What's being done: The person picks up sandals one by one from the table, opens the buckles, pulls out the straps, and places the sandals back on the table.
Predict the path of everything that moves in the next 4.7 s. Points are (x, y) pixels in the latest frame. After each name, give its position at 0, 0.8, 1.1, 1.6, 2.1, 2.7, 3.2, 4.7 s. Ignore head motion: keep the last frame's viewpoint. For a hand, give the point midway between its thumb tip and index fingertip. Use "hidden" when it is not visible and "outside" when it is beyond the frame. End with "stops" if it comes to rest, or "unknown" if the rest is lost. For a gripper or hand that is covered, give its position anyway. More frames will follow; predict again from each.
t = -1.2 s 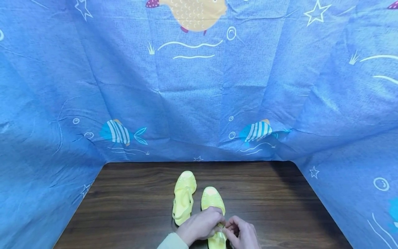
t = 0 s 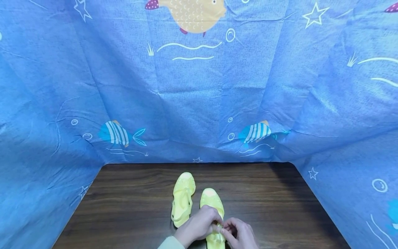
left hand: (223, 231) (223, 230) (224, 229) (224, 230) (219, 223) (218, 225) (219, 225) (221, 224)

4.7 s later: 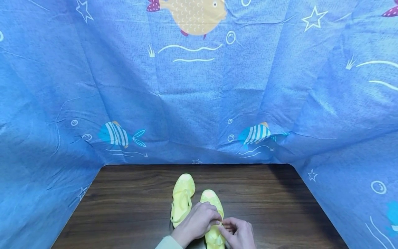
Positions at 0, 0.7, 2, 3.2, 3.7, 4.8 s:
right hand: (220, 229) (220, 230) (221, 230) (220, 229) (220, 232) (221, 238)

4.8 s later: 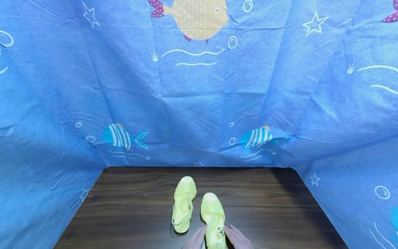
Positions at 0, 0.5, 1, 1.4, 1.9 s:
pale yellow sandal: (214, 223) (214, 222) (214, 214) (214, 209) hidden
right hand: (222, 242) (221, 240) (218, 233) (217, 226) unknown

